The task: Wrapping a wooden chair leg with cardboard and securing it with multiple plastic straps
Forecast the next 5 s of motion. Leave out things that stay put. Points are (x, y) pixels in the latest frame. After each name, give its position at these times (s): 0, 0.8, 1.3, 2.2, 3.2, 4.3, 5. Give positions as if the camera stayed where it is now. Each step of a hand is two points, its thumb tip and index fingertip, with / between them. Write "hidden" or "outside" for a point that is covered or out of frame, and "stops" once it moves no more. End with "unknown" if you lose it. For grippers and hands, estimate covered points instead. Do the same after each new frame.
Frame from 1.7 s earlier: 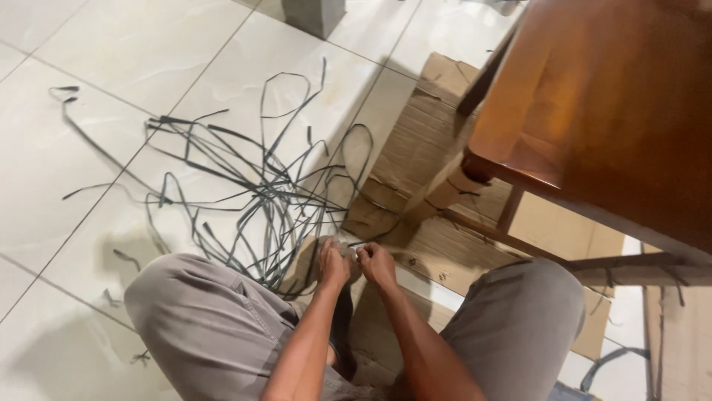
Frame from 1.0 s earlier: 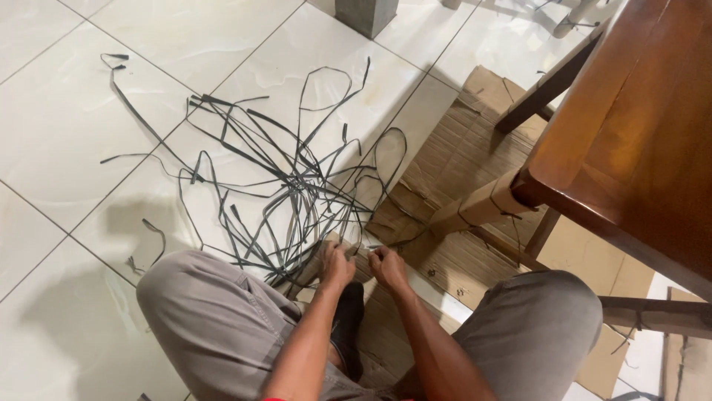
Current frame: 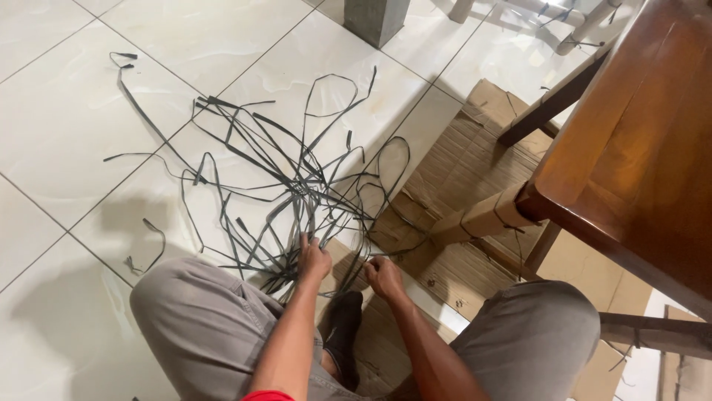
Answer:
short black plastic strap: hidden hidden hidden hidden (327, 211) (432, 261) (473, 289)
left hand: (322, 249)/(319, 240) (335, 242)/(338, 235) (295, 239)/(285, 234) (312, 236)/(288, 227) (338, 218)/(330, 210) (429, 264)/(427, 264) (474, 268)/(480, 270)
right hand: (365, 265)/(366, 266) (364, 268)/(364, 268) (363, 269)/(365, 268) (366, 272)/(367, 272) (381, 279)/(382, 277) (433, 255)/(432, 262) (475, 312)/(475, 300)

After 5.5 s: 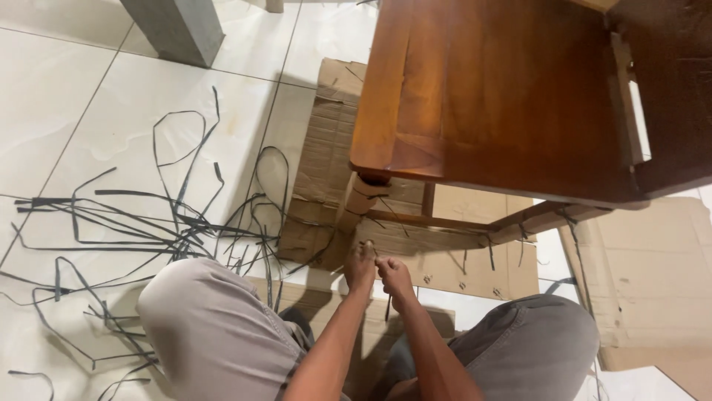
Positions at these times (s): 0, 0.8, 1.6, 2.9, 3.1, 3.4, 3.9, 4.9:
short black plastic strap: (379, 260) (372, 237) (366, 244) (350, 239) (351, 245) (352, 248) (352, 244) (353, 240)
left hand: (368, 245)/(371, 251) (349, 182)/(353, 198) (365, 189)/(365, 205) (342, 238)/(342, 236) (346, 241)/(350, 240) (354, 243)/(353, 239) (350, 238)/(353, 238) (350, 240)/(349, 245)
right hand: (379, 260)/(376, 266) (380, 234)/(381, 230) (367, 239)/(365, 227) (361, 249)/(362, 247) (359, 252)/(361, 250) (355, 254)/(357, 248) (357, 249)/(360, 247) (360, 251)/(353, 242)

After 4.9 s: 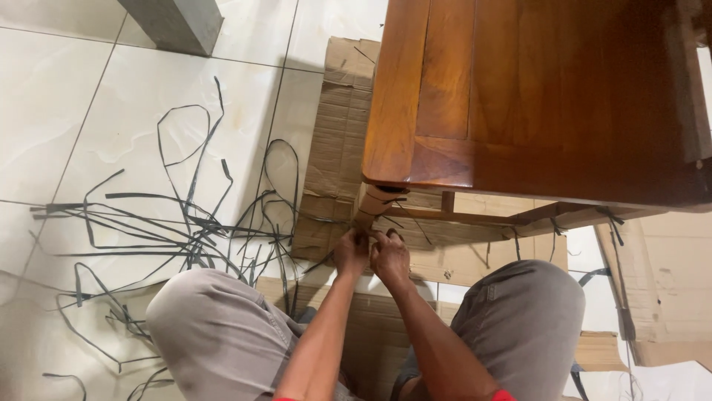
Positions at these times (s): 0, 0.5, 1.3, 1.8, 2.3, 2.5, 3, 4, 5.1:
right hand: (377, 246)/(370, 236) (373, 244)/(377, 241) (374, 237)/(375, 239) (374, 241)/(375, 242) (380, 232)/(382, 233) (384, 224)/(390, 231) (378, 229)/(382, 228) (379, 241)/(376, 241) (383, 236)/(384, 236)

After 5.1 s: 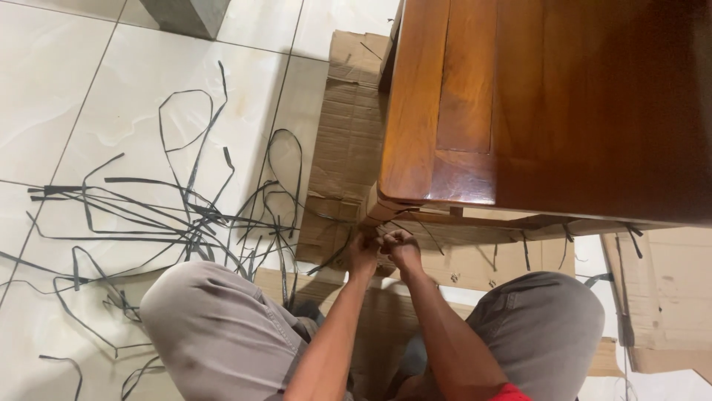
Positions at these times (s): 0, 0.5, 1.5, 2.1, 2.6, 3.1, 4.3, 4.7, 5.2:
left hand: (379, 238)/(378, 236) (374, 239)/(375, 239) (369, 240)/(369, 242) (364, 235)/(367, 239) stops
right hand: (384, 237)/(385, 237) (383, 239)/(380, 230) (377, 249)/(379, 247) (377, 246)/(381, 250) (376, 235)/(381, 243) (371, 248)/(375, 245) (376, 241)/(374, 235) (376, 236)/(377, 232) (381, 243)/(393, 238)

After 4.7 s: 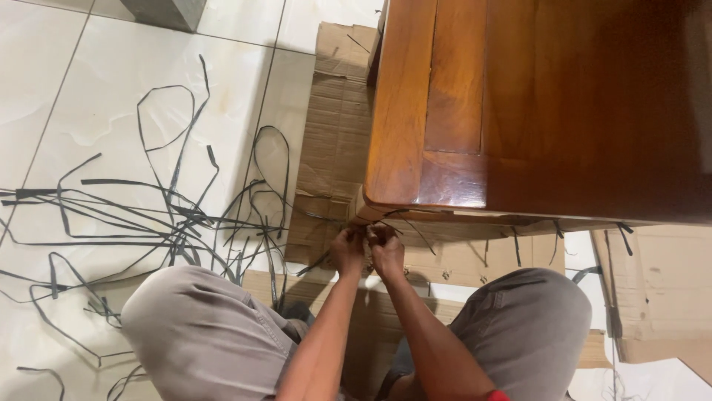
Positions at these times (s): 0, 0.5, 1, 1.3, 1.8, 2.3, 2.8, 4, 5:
wooden chair: (532, 106) (532, 106) (532, 106) (532, 106) (532, 106) (532, 106) (532, 106) (532, 106) (653, 16)
short black plastic strap: (366, 231) (373, 230) (374, 233) (373, 236) (373, 231) (375, 243) (403, 251) stops
left hand: (359, 230)/(362, 233) (360, 228)/(362, 229) (364, 228)/(367, 229) (364, 231)/(365, 233) (357, 226)/(359, 226) (357, 222)/(364, 223) (343, 205)/(343, 199) (440, 112)/(423, 72) (506, 74)/(473, 63)
right hand: (369, 233)/(370, 228) (374, 240)/(387, 234) (375, 246)/(385, 244) (370, 238)/(373, 239) (374, 245)/(376, 240) (371, 255)/(374, 251) (405, 237)/(403, 238) outside (637, 146)/(690, 157)

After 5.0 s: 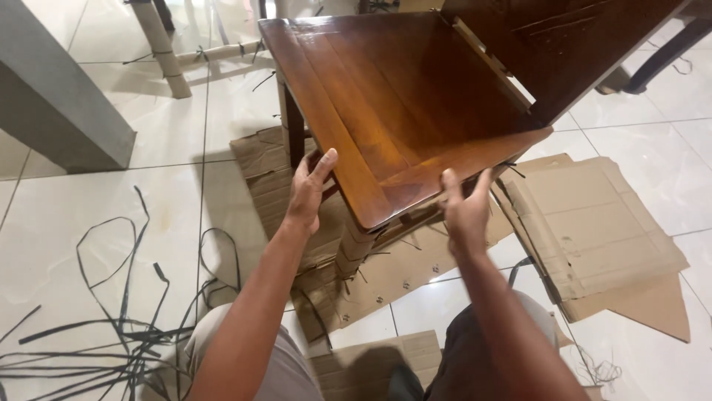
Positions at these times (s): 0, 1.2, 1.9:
wooden chair: (406, 100) (413, 86) (422, 76)
left hand: (337, 150)/(327, 147) (331, 94)/(320, 102) (363, 94)/(355, 96)
right hand: (444, 173)/(486, 170) (442, 165)/(477, 158) (481, 153)/(499, 130)

